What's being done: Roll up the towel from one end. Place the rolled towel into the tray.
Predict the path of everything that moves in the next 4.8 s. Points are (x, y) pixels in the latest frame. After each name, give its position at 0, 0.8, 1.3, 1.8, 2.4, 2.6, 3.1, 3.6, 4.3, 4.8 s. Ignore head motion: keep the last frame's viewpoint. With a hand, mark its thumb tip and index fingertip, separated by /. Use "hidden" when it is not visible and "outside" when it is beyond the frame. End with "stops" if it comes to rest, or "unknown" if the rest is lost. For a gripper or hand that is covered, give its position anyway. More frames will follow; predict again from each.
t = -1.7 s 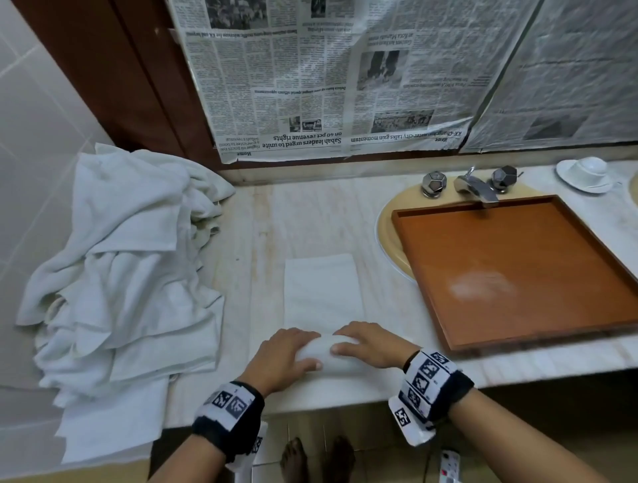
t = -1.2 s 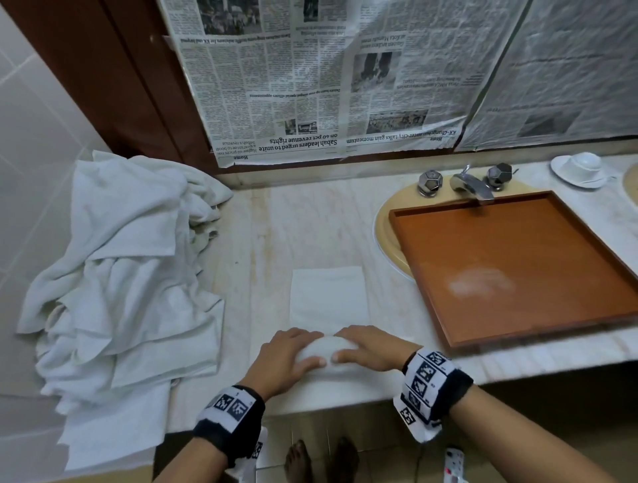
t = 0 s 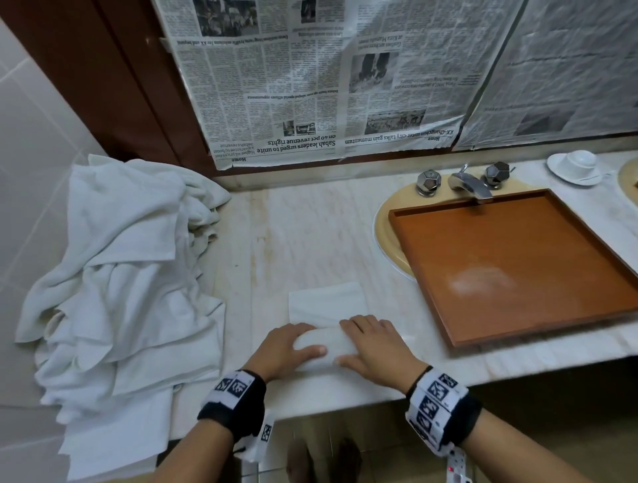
white hand towel: (326, 335) (328, 338) (329, 343) (336, 337) (357, 357) (398, 324) (442, 288) (438, 294) (438, 293) (439, 286)
left hand: (327, 348)/(320, 332) (328, 357)/(315, 323) (331, 352)/(320, 320) (336, 347)/(324, 336) (351, 357)/(337, 347) (394, 302)/(386, 298) (437, 277)/(425, 269) (440, 283)/(434, 277) (445, 280)/(436, 276) (410, 283)/(394, 271)
right hand: (337, 358)/(345, 323) (337, 358)/(343, 325) (342, 369)/(354, 332) (346, 361)/(357, 325) (365, 380)/(376, 359) (410, 337)/(419, 332) (463, 284)/(473, 293) (458, 292)/(459, 299) (451, 306)/(462, 265) (434, 298)/(447, 258)

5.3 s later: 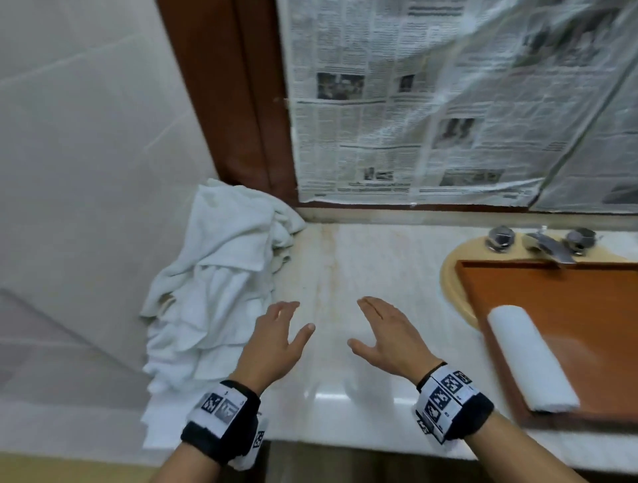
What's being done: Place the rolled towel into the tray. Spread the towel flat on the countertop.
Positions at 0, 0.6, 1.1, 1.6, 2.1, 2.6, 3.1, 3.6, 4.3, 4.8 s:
white hand towel: (231, 239) (233, 246) (238, 238) (297, 266) (362, 324) (366, 372) (411, 434) (395, 408) (390, 377) (384, 381)
left hand: (310, 324)/(298, 300) (220, 272)/(213, 251) (207, 262)/(209, 257) (227, 238)/(242, 232) (308, 278)/(305, 280) (334, 366)/(326, 374) (363, 412)/(352, 415) (305, 309)/(309, 319) (293, 218)/(293, 224) (304, 238)/(296, 243)
right hand: (348, 337)/(360, 295) (246, 273)/(247, 248) (266, 234)/(267, 236) (394, 167)/(394, 171) (461, 288)/(466, 262) (429, 362)/(444, 375) (469, 416)/(488, 435) (534, 317)/(529, 325) (566, 220)/(563, 225) (529, 251)/(528, 253)

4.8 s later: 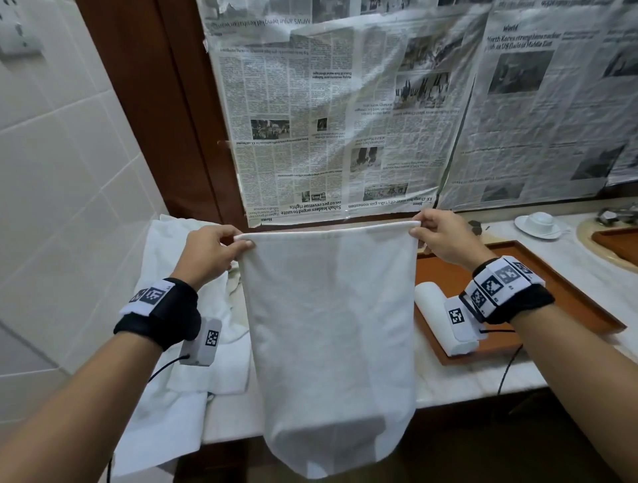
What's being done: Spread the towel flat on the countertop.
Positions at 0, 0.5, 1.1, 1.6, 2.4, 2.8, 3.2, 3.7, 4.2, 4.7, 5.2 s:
white hand towel: (332, 349) (335, 332) (332, 327) (327, 325) (325, 328) (326, 332) (326, 332) (326, 332) (326, 339) (325, 343) (324, 345)
left hand: (252, 240)/(246, 245) (261, 238)/(260, 241) (268, 246)/(268, 249) (272, 248)/(270, 252) (282, 300)/(276, 288) (300, 328)/(288, 319) (295, 346)/(281, 333) (279, 375)/(267, 367) (281, 365)/(267, 365) (279, 389)/(267, 384) (287, 373)/(280, 359)
right hand: (413, 228)/(413, 230) (390, 226)/(395, 231) (365, 235)/(366, 235) (360, 241)/(357, 240) (348, 289)/(353, 279) (352, 318)/(352, 306) (364, 333)/(366, 316) (354, 358)/(359, 334) (347, 369)/(351, 345) (346, 370)/(352, 347) (346, 366)/(351, 340)

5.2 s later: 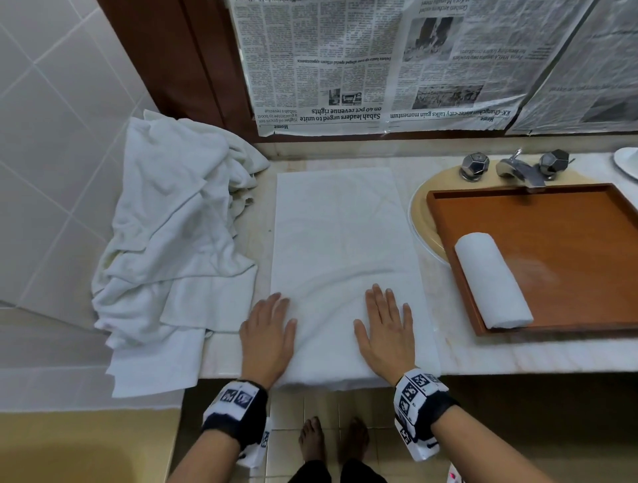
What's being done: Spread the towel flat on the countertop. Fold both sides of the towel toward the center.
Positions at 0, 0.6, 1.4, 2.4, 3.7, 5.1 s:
white hand towel: (344, 277) (344, 277) (344, 277) (344, 277) (342, 272) (326, 246)
left hand: (293, 321)/(286, 303) (320, 296)/(314, 270) (330, 244)/(323, 238) (302, 176)/(294, 164) (389, 173)/(395, 174) (295, 179)/(295, 175)
right hand: (361, 322)/(370, 291) (341, 308)/(346, 286) (354, 241)/(355, 236) (375, 175)/(382, 163) (395, 256)/(404, 243) (304, 223)/(305, 226)

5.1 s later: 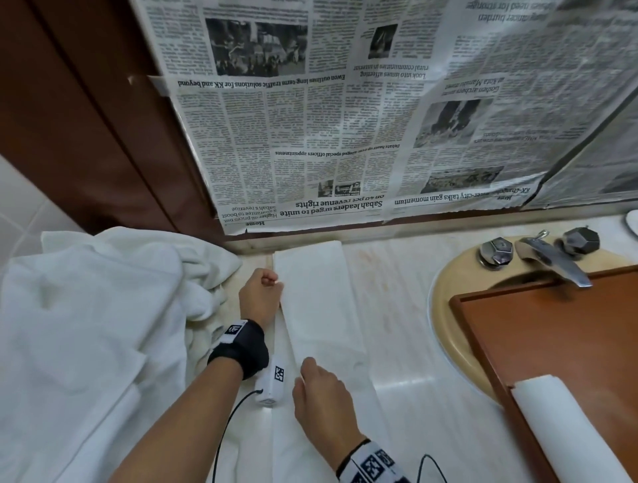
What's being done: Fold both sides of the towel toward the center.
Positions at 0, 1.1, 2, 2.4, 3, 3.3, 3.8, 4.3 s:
white hand towel: (329, 378) (339, 397) (356, 399) (345, 403) stops
left hand: (278, 287)/(277, 281) (303, 306)/(296, 283) (309, 336)/(305, 342) (296, 335)/(294, 338) (314, 341)/(313, 312) (308, 334)/(300, 306) (320, 322)/(306, 294) (318, 363)/(313, 331)
right hand: (302, 373)/(303, 375) (366, 347)/(360, 320) (341, 436)/(351, 434) outside/(316, 453) (343, 388)/(342, 360) (357, 354)/(361, 322) (356, 311)/(357, 285) (394, 369)/(390, 337)

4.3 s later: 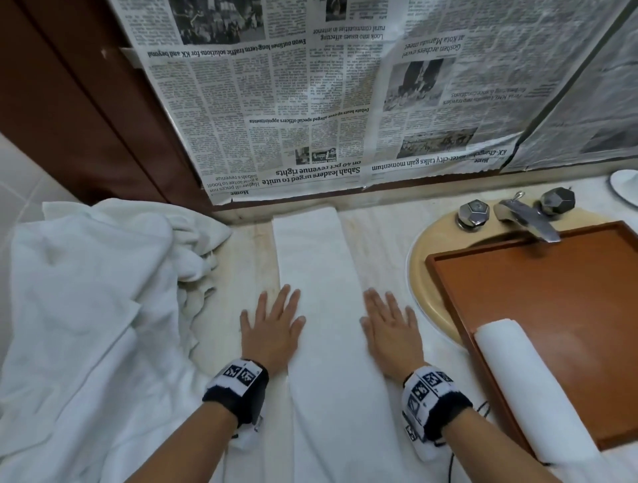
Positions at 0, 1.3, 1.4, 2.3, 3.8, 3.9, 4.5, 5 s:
white hand towel: (331, 354) (338, 384) (339, 385) (332, 398) (343, 364) (342, 363) (340, 371) (345, 393)
left hand: (300, 316)/(296, 289) (305, 389)/(312, 354) (305, 389)/(312, 354) (312, 437)/(306, 388) (341, 428)/(331, 384) (335, 424)/(324, 386) (331, 445)/(314, 395) outside
right hand: (368, 319)/(368, 293) outside outside (354, 431)/(356, 389) (354, 412)/(354, 377) (364, 405)/(362, 366) (396, 455)/(391, 408) outside

